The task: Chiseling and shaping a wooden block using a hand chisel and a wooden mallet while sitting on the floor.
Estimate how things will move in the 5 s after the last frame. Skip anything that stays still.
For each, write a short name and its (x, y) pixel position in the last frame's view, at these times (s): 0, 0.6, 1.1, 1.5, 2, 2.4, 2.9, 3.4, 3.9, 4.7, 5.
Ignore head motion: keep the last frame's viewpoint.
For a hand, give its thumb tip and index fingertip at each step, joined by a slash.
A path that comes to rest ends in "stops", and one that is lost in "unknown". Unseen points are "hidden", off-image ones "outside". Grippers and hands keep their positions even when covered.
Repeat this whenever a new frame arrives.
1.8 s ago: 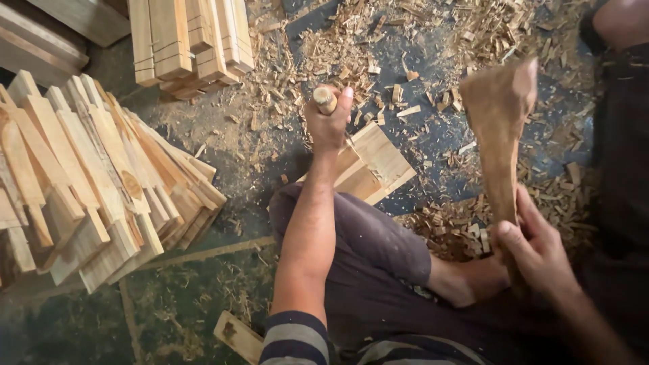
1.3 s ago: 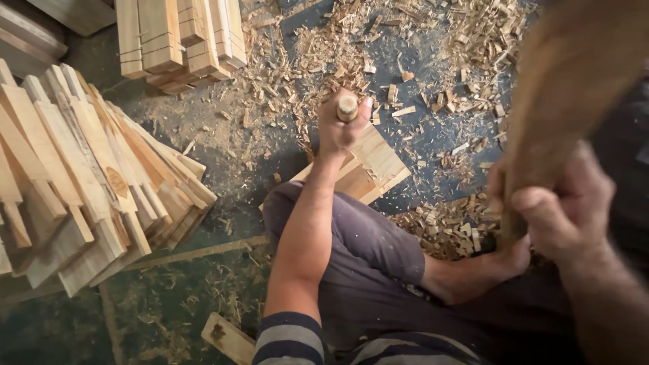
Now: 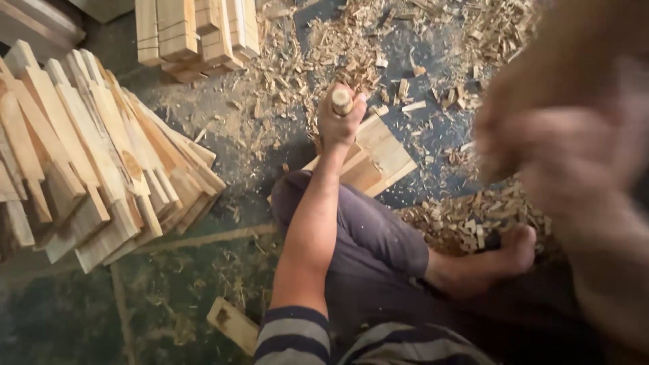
wooden-handled chisel: (343, 107) (343, 112) (298, 111) (334, 110) (386, 132) (395, 125) (393, 124) (388, 125) (387, 123) (378, 127) (379, 138)
club-shaped wooden mallet: (568, 71) (573, 94) (460, 191) (466, 200) (464, 200) (465, 203) (465, 204) (477, 187) (466, 108) (461, 90) (413, 127)
left hand: (364, 98)/(353, 103) (365, 100)/(355, 103) (307, 87)/(304, 94) (347, 90)/(342, 95) (420, 120)/(404, 126) (425, 121)/(406, 125) (423, 121)/(405, 127) (415, 118)/(402, 125) (410, 118)/(401, 119) (403, 122)/(394, 126) (412, 125)/(403, 122)
right hand: (429, 148)/(457, 97) (430, 141)/(457, 86) (463, 234)/(464, 214) (469, 237)/(464, 222) (466, 238)/(464, 222) (466, 243)/(464, 224) (468, 242)/(461, 231) (480, 236)/(476, 232) (484, 202)/(517, 166) (488, 200)/(521, 145) (458, 196)/(482, 150)

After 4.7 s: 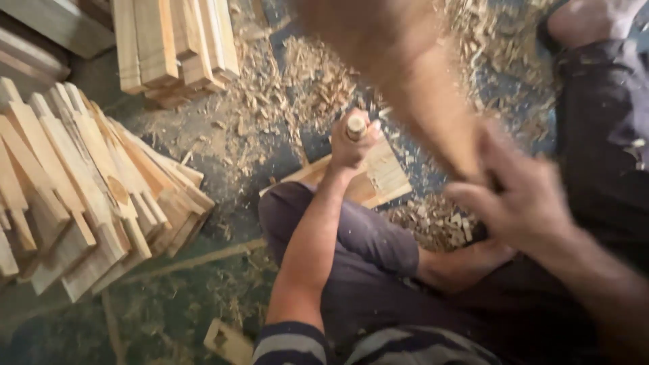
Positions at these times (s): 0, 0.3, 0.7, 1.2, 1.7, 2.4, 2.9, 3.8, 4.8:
wooden-handled chisel: (356, 132) (356, 141) (352, 123) (364, 125) (352, 131) (347, 137) (346, 129) (344, 111) (437, 142)
club-shaped wooden mallet: (421, 86) (386, 127) (451, 134) (472, 88) (385, 92) (414, 121) (404, 131) (498, 196) hidden
left hand: (379, 125)/(371, 129) (385, 126)/(376, 124) (374, 112)/(365, 120) (386, 117)/(375, 125) (375, 126)/(371, 121) (368, 131)/(360, 119) (361, 140)/(354, 129) (352, 89)/(344, 92) (459, 146)/(445, 144)
right hand: (460, 186)/(484, 132) (435, 188)/(453, 142) (473, 207)/(489, 173) (484, 189)/(509, 131) (435, 202)/(453, 138) (457, 221)/(492, 152) (451, 230)/(479, 163) (490, 231)/(507, 190) unknown

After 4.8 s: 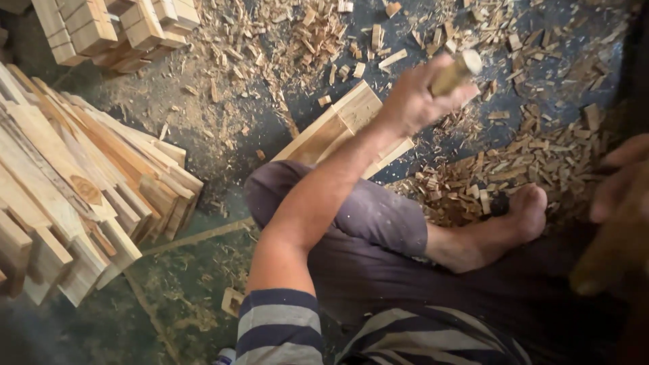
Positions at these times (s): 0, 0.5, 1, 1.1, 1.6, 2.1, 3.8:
wooden-handled chisel: (442, 85) (440, 84) (431, 98) (428, 87) (434, 89) (438, 81) (423, 79)
club-shaped wooden mallet: hidden (507, 106) (500, 111) (602, 114) (622, 195) (620, 106) (489, 102)
left hand: (471, 91)/(454, 86) (469, 90)/(456, 75) (454, 101)/(447, 87) (455, 98)/(448, 86) (456, 92)/(447, 86) (455, 91)/(449, 75) (448, 86)/(441, 67)

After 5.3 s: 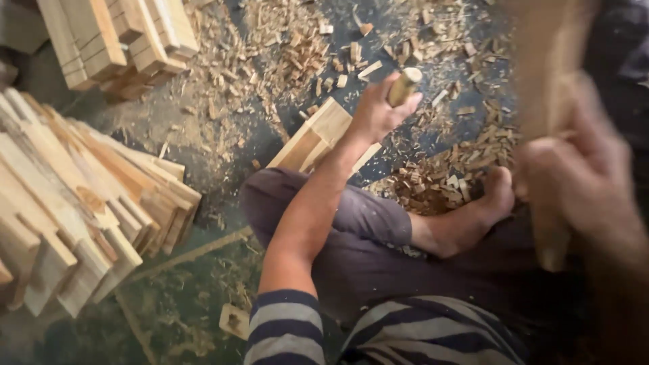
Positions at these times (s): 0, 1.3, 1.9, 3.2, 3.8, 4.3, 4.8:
wooden-handled chisel: (398, 93) (398, 101) (352, 115) (320, 125) (309, 112) (303, 119) (297, 130)
club-shaped wooden mallet: (550, 106) (465, 133) (492, 139) (449, 131) (389, 122) (381, 123) (362, 144)
left hand: (420, 101)/(411, 97) (414, 106)/(407, 91) (373, 113)/(364, 114) (339, 107)/(332, 114) (324, 105)/(323, 105) (312, 104)/(308, 107) (323, 111)/(316, 103)
right hand: (536, 147)/(526, 123) (473, 168)/(480, 119) (499, 193)/(525, 139) (457, 220)/(494, 144) (410, 216)/(445, 127) (414, 204)/(440, 123) (404, 212)/(420, 136)

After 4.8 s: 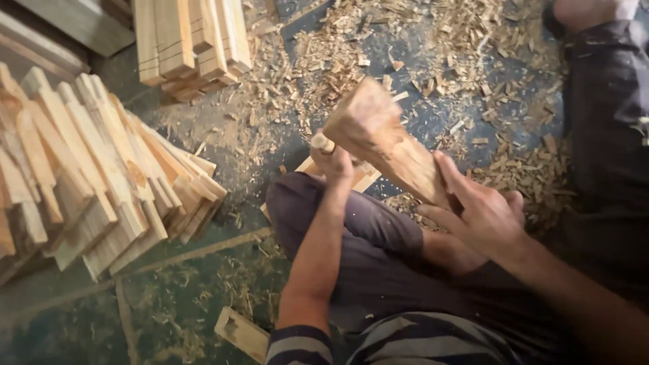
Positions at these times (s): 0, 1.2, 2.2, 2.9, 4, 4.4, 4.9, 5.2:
wooden-handled chisel: (329, 150) (449, 175) (463, 193) (416, 181) (411, 196) (403, 188) (400, 177) (398, 177)
club-shaped wooden mallet: (393, 150) (510, 186) stops
flat wooden block with a cut end: (339, 176) (348, 168) (344, 158) stops
left hand: (354, 136)/(348, 130) (389, 152)/(361, 143) (364, 165)/(349, 152) (352, 170)/(311, 132) (354, 173)/(322, 126) stops
right hand: (423, 216)/(441, 152) (448, 190)/(441, 190) (475, 189)/(456, 170) (431, 200)/(431, 179) (421, 208)/(419, 188) (411, 203)/(410, 181) (410, 199)/(406, 176) (406, 197)/(402, 175)

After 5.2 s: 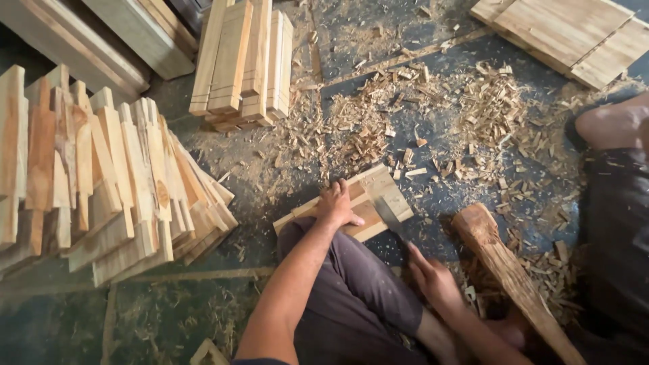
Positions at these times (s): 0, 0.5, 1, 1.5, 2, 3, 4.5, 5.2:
wooden-handled chisel: (404, 239) (395, 228) (418, 250) (410, 250) (432, 247) (462, 249) (385, 200) (388, 199)
flat wooden block with a cut end: (352, 208) (354, 207) (354, 201) (353, 206) (354, 205) (374, 205) (375, 251) (375, 251)
left hand: (361, 224)/(341, 177) (362, 227)/(344, 177) (363, 218)/(339, 173) (361, 222)/(342, 175) (364, 221)/(342, 174) (359, 203)/(351, 183) (418, 210)/(406, 204) (417, 210)/(405, 202)
right hand: (407, 260)/(408, 238) (400, 253)/(401, 232) (429, 282)/(429, 256) (417, 272)/(417, 247) (435, 280)/(442, 262) (464, 282)/(465, 263) (464, 246)/(446, 248) (309, 210)/(331, 183)

